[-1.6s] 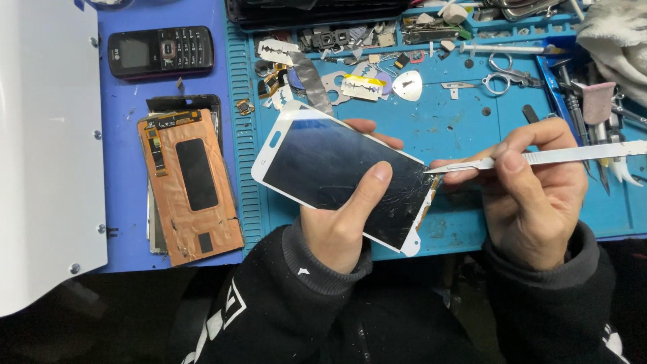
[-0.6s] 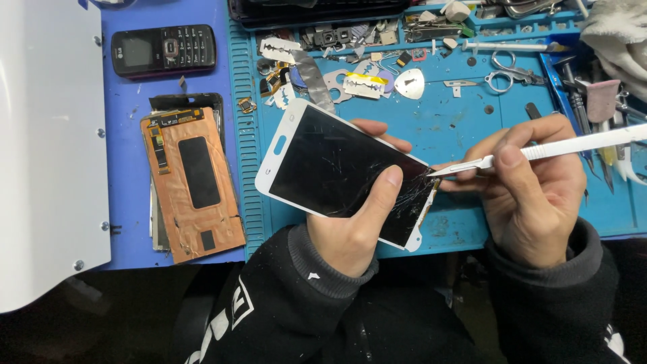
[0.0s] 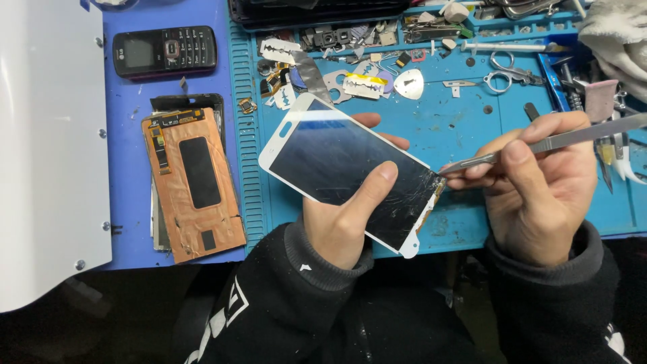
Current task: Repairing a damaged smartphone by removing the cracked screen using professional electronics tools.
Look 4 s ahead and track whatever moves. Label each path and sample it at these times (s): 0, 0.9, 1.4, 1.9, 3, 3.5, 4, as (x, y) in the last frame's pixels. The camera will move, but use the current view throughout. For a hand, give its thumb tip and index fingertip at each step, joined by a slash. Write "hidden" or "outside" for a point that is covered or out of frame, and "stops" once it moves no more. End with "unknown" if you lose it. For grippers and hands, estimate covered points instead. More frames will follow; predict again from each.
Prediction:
cracked white-framed smartphone screen: (351, 175) (365, 182) (368, 183) (367, 183) (378, 172) (365, 170) (357, 164)
metal scalpel: (546, 145) (532, 150) (515, 155) (508, 153) (516, 129) (503, 132) (587, 123)
left hand: (390, 175)/(375, 121) (404, 189)/(396, 131) (405, 191)/(399, 133) (403, 189)/(397, 134) (418, 175)/(408, 123) (402, 172)/(391, 122) (400, 164)/(380, 113)
right hand: (513, 146)/(529, 130) (504, 159)/(522, 142) (496, 159)/(510, 149) (488, 159)/(498, 150) (497, 141)/(487, 126) (483, 152)/(477, 142) (542, 131)/(556, 123)

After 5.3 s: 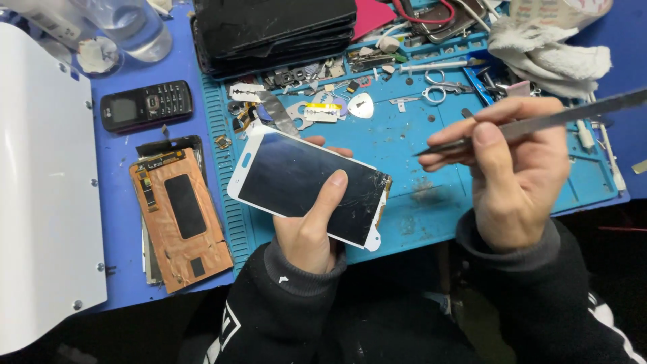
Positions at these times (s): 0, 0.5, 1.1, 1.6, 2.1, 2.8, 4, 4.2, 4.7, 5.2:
cracked white-framed smartphone screen: (308, 188) (289, 195) (290, 195) (290, 196) (285, 196) (279, 192) (280, 202) stops
metal scalpel: (531, 125) (451, 135) (435, 130) (438, 131) (381, 178) (392, 253) (422, 258) (414, 259) (428, 251) (408, 262)
left hand: (343, 182)/(316, 141) (323, 185)/(304, 149) (324, 188)/(307, 151) (325, 190)/(310, 152) (320, 186)/(300, 150) (318, 182)/(294, 147) (320, 195)/(298, 156) stops
right hand: (483, 128)/(493, 113) (407, 147)/(437, 127) (410, 142)/(418, 133) (408, 146)/(419, 138) (390, 181)/(409, 166) (365, 215)/(362, 215) (382, 236)/(380, 228) (382, 235)/(378, 228) (388, 221)/(392, 214) (376, 237)/(373, 226)

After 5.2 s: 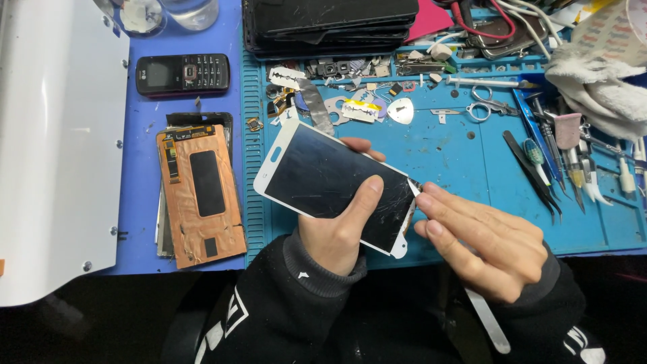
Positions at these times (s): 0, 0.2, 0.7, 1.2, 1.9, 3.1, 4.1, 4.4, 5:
cracked white-framed smartphone screen: (336, 188) (335, 188) (345, 179) (356, 175) (358, 178) (358, 181) stops
metal scalpel: (457, 266) (489, 262) (504, 269) (516, 274) (523, 96) (470, 111) (458, 121) (473, 116) (463, 115)
left hand: (377, 189)/(360, 147) (376, 188)/(358, 146) (386, 178)/(363, 138) (393, 176)/(368, 133) (397, 177)/(375, 136) (394, 179)/(380, 140) (397, 183)/(384, 145) (395, 181)/(379, 143) (398, 182)/(389, 144)
right hand: (422, 238)/(425, 226) (442, 218)/(456, 214) (498, 171)/(521, 168) (480, 240)/(498, 234) (476, 127)/(497, 95) (451, 131)/(460, 109) (446, 142)/(448, 118) (457, 130)/(462, 110) (446, 143)/(454, 118)

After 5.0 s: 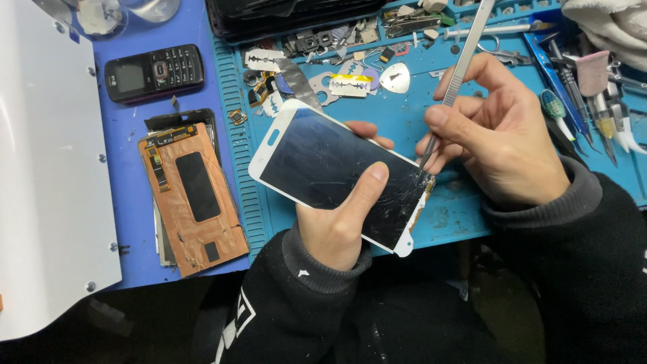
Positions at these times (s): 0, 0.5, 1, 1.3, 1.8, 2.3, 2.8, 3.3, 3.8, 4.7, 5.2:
cracked white-framed smartphone screen: (341, 177) (344, 178) (344, 180) (343, 181) (343, 181) (342, 182) (343, 181) (346, 181) (346, 178) (332, 174) (319, 181)
metal scalpel: (455, 85) (439, 97) (433, 100) (431, 103) (429, 105) (426, 107) (428, 107) (435, 104) (445, 94) (579, 124) hidden
left hand: (379, 175)/(366, 131) (382, 177)/(371, 132) (382, 177)/(371, 134) (382, 179)/(371, 136) (382, 180)/(372, 138) (381, 180)/(369, 139) (380, 178)/(363, 136) (381, 178)/(364, 135) (379, 173)/(370, 129) (374, 168)/(353, 125) (360, 175)/(340, 134)
right hand: (436, 120)/(445, 88) (430, 127)/(427, 103) (423, 131)/(421, 109) (423, 133)/(419, 114) (420, 136)/(417, 115) (417, 138)/(413, 120) (421, 138)/(416, 119) (426, 137)/(423, 128) (430, 123)/(424, 131) (548, 127)/(547, 100) unknown

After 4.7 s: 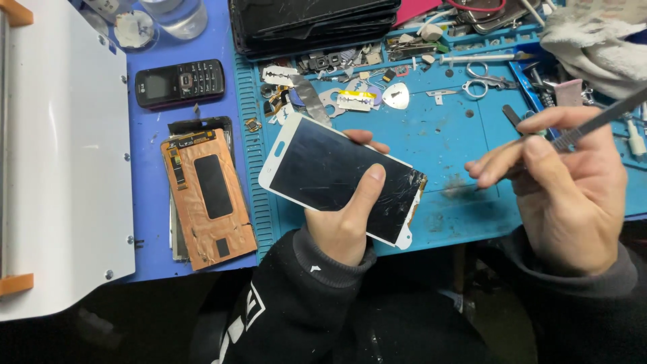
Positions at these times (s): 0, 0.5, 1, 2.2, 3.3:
cracked white-framed smartphone screen: (342, 181) (329, 187) (336, 186) (323, 180) (321, 180)
metal scalpel: (561, 142) hidden hidden (468, 227) (497, 216)
left hand: (380, 176)/(361, 137) (367, 182)/(350, 145) (374, 182)/(353, 141) (365, 173)/(344, 136) (361, 175)/(335, 136)

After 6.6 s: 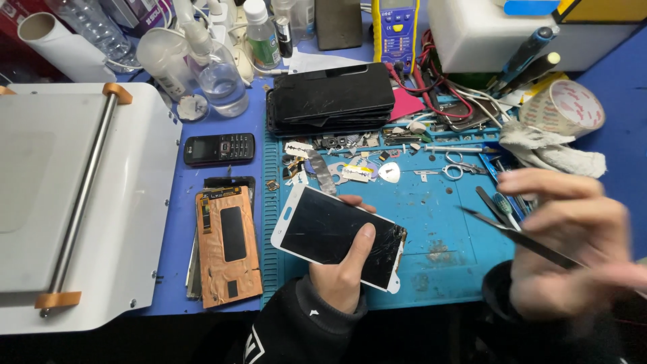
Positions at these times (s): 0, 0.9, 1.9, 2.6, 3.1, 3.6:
metal scalpel: (546, 251) (493, 224) (487, 222) (462, 219) (459, 221) (456, 220)
left hand: (368, 233)/(355, 202) (371, 234)/(359, 201) (366, 243)/(352, 209) (367, 247)/(359, 215) (369, 248)/(363, 216) (370, 252)/(364, 219)
right hand: (631, 290)/(553, 229) (471, 217)/(479, 206) (462, 219)/(468, 215) (460, 211)/(453, 217) (451, 212)/(446, 219) (445, 216)/(443, 223)

